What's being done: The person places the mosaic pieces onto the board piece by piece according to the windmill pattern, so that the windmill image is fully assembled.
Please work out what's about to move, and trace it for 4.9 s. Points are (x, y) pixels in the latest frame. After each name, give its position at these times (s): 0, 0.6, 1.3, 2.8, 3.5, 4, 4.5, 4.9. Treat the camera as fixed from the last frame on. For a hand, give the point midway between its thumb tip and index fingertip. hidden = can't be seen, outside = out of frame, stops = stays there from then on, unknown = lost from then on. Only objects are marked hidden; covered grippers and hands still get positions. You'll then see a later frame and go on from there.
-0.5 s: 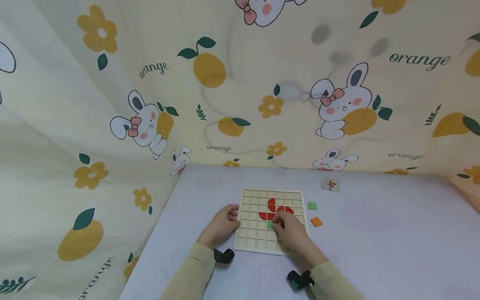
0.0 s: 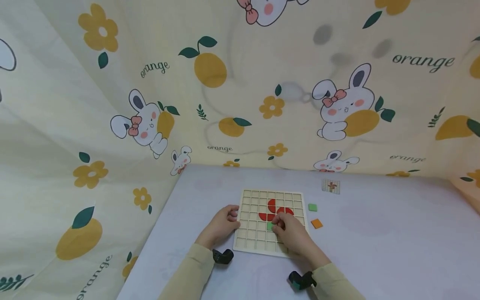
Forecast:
orange square tile: (317, 223) (317, 223) (317, 223) (319, 224) (320, 223) (303, 222) (278, 230) (272, 233)
right hand: (276, 226) (280, 224) (321, 217) (321, 225) (326, 222) (310, 220) (284, 227) (278, 231)

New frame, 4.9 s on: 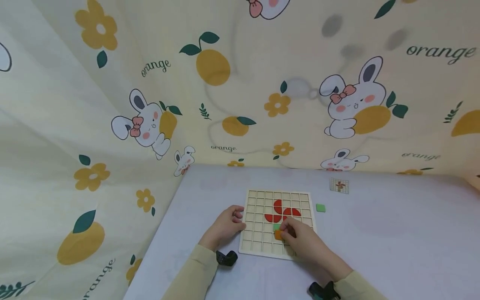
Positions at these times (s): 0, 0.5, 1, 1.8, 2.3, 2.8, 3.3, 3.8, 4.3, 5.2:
green square tile: (320, 208) (320, 208) (320, 208) (320, 208) (320, 208) (320, 208) (321, 208) (319, 210) (319, 214) (295, 229)
right hand: (285, 233) (283, 237) (283, 238) (308, 220) (324, 208) (325, 209) (324, 210) (324, 212) (326, 215) (301, 227)

